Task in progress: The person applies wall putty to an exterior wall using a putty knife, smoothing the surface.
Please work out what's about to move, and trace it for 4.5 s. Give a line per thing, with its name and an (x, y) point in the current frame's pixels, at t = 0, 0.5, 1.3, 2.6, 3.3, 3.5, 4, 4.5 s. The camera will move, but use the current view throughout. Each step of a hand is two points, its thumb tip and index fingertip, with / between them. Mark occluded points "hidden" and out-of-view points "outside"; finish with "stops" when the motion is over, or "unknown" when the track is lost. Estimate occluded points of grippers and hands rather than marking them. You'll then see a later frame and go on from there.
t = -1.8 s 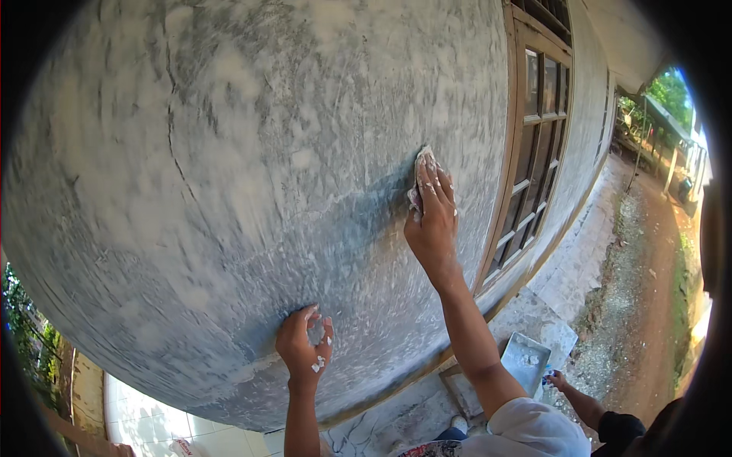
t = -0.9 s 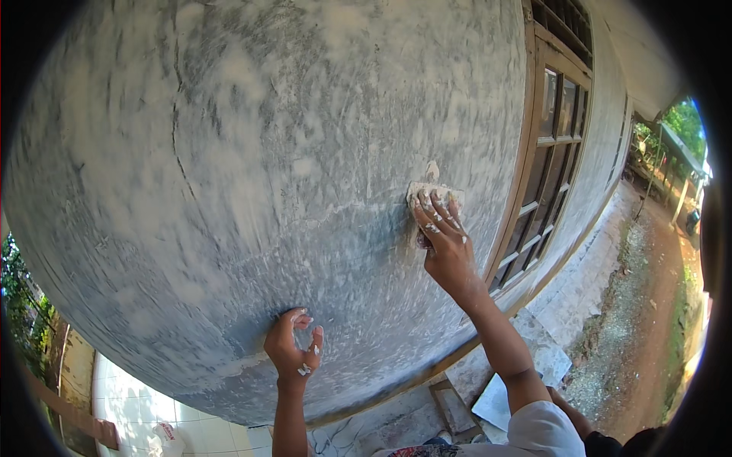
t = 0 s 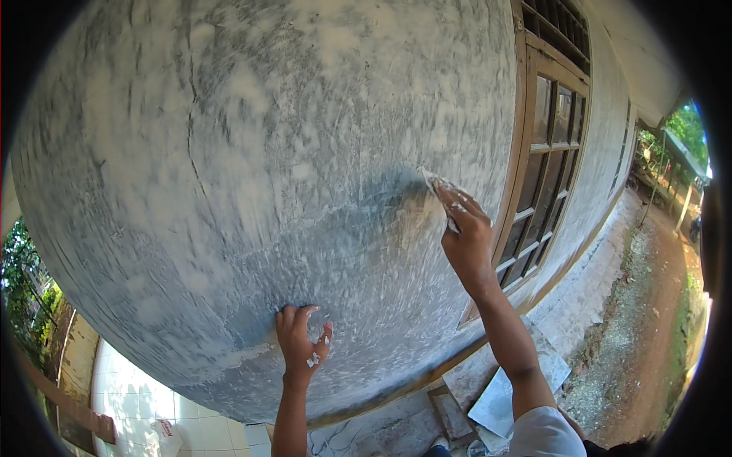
putty-covered flat putty knife: (441, 194) (436, 210) (430, 185) (397, 222) (380, 232) (393, 188) (415, 173) (422, 183)
right hand: (449, 223)/(433, 187) (448, 233)/(427, 205) (433, 211)/(424, 179) (392, 249)/(378, 220) (395, 255)/(379, 223) (400, 219)/(375, 190) (429, 199)/(405, 165) (438, 198)/(409, 181)

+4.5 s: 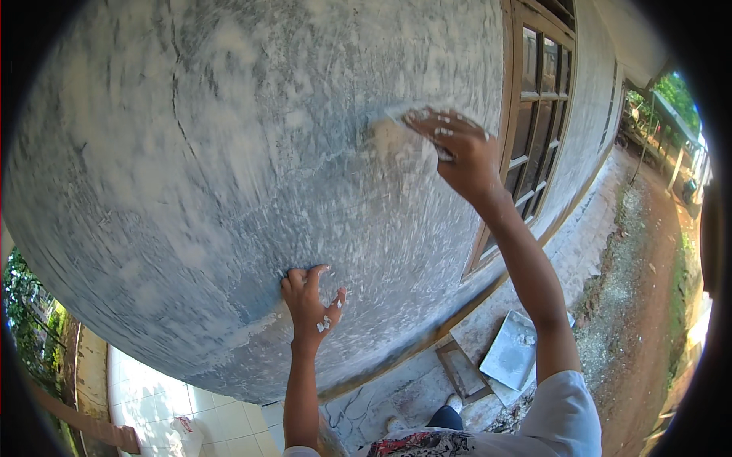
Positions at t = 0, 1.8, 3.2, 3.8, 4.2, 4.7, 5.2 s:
putty-covered flat putty knife: (421, 125) hidden (371, 102) (372, 82) (382, 182) (370, 100) (376, 157)
right hand: (439, 140)/(408, 123) (407, 160)/(392, 141) (383, 144)/(360, 112) (375, 122)/(352, 88) (391, 207)/(368, 186) (396, 94)/(377, 86) (383, 185)/(365, 158)

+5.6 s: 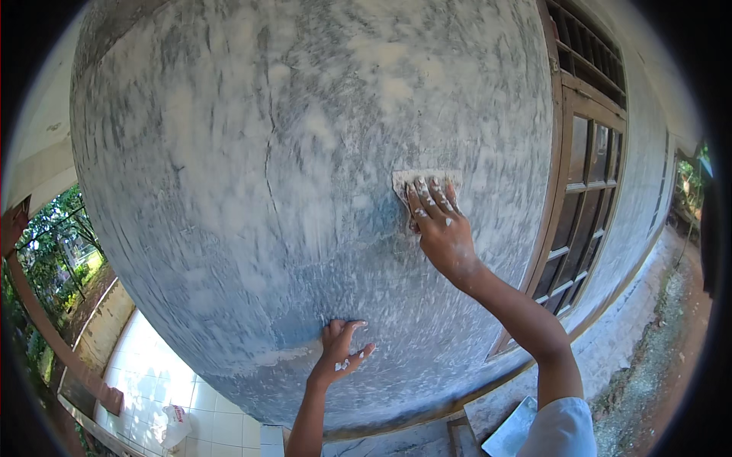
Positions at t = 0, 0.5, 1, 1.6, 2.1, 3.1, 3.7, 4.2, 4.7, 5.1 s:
putty-covered flat putty knife: (424, 190) (423, 190) (432, 182) (422, 221) (421, 175) (414, 248) (417, 219) (397, 163) (376, 126) (393, 233)
right hand: (417, 226)/(412, 195) (417, 228)/(412, 198) (416, 221)/(414, 189) (415, 251)/(410, 222) (431, 204)/(424, 196) (409, 276)/(400, 252) (411, 244)/(407, 220) (385, 197)/(379, 167) (406, 161)/(387, 151) (399, 244)/(383, 230)

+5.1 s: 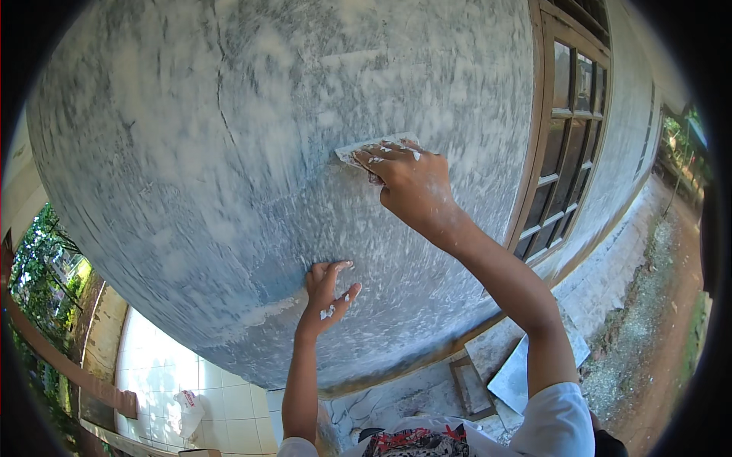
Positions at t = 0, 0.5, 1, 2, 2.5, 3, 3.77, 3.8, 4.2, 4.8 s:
putty-covered flat putty knife: (372, 154) (381, 130) (384, 71) (397, 75) (423, 103) (426, 143) (388, 215) (385, 220) (369, 142) (368, 197)
left hand: (358, 289)/(349, 266) (357, 291)/(349, 269) (362, 293)/(353, 270) (366, 302)/(359, 275) (363, 301)/(357, 273) stops
right hand: (380, 166)/(361, 152) (386, 148)/(368, 123) (398, 111)/(375, 84) (424, 112)/(394, 85) (441, 131)/(419, 107) (437, 165)/(418, 145) (407, 222)/(386, 199) (413, 226)/(388, 206) (372, 177)/(357, 144) (393, 206)/(374, 189)

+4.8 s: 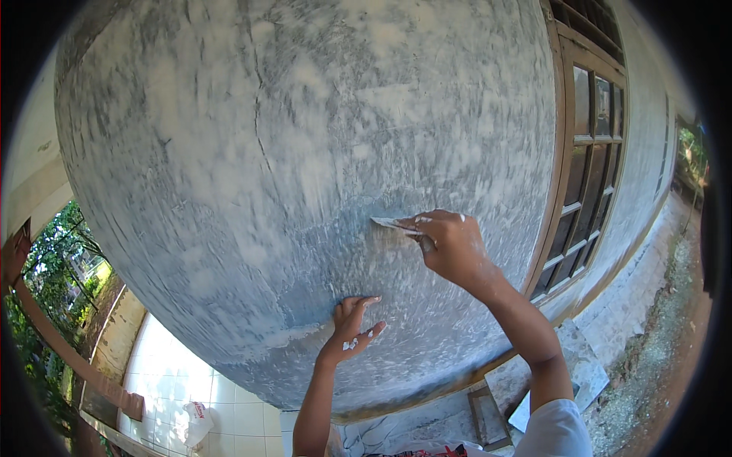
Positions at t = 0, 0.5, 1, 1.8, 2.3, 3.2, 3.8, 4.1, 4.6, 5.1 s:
putty-covered flat putty knife: (399, 226) (389, 180) (379, 92) (401, 185) (401, 110) (514, 343) (422, 280) (313, 122) (363, 319) (333, 221)
left hand: (384, 325)/(379, 300) (388, 327)/(382, 301) (389, 329)/(383, 302) (388, 327)/(382, 299) (386, 329)/(379, 302) (378, 328)/(374, 306) (318, 371)/(298, 354) (311, 369)/(283, 349) (311, 375)/(291, 358) (362, 411)/(355, 397)
right hand: (423, 235)/(405, 218) (405, 163)/(400, 144) (404, 116)/(378, 97) (416, 203)/(388, 190) (425, 133)/(398, 119) (520, 350)/(510, 340) (444, 301)/(423, 283) (339, 147)/(304, 132) (380, 326)/(361, 319) (356, 248)/(324, 227)

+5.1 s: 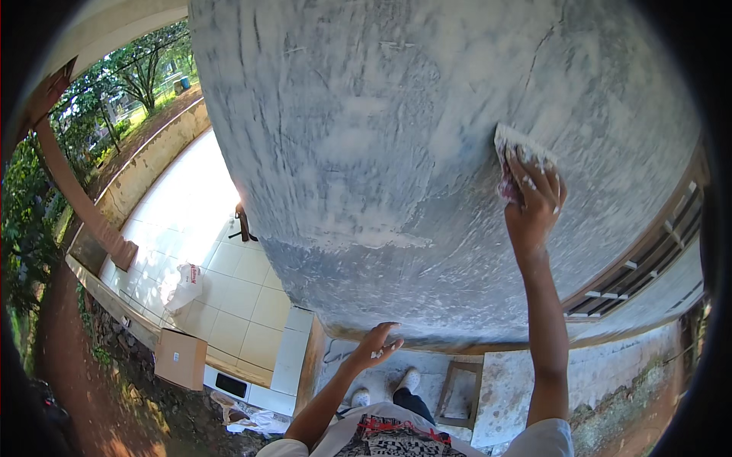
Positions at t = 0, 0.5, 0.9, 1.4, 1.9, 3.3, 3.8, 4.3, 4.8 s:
putty-covered flat putty knife: (518, 159) (419, 296) (449, 294) (517, 285) (640, 133) hidden hidden hidden hidden
left hand: (401, 341)/(397, 325) (426, 325)/(419, 310) (440, 299)/(440, 294) (518, 306)/(513, 292) (523, 209)/(532, 196) (509, 215)/(519, 206) (511, 219)/(521, 206) unknown
right hand: (521, 194)/(512, 160) (414, 324)/(416, 299) (457, 337)/(467, 313) (505, 309)/(522, 281) (647, 160)/(644, 133) unknown

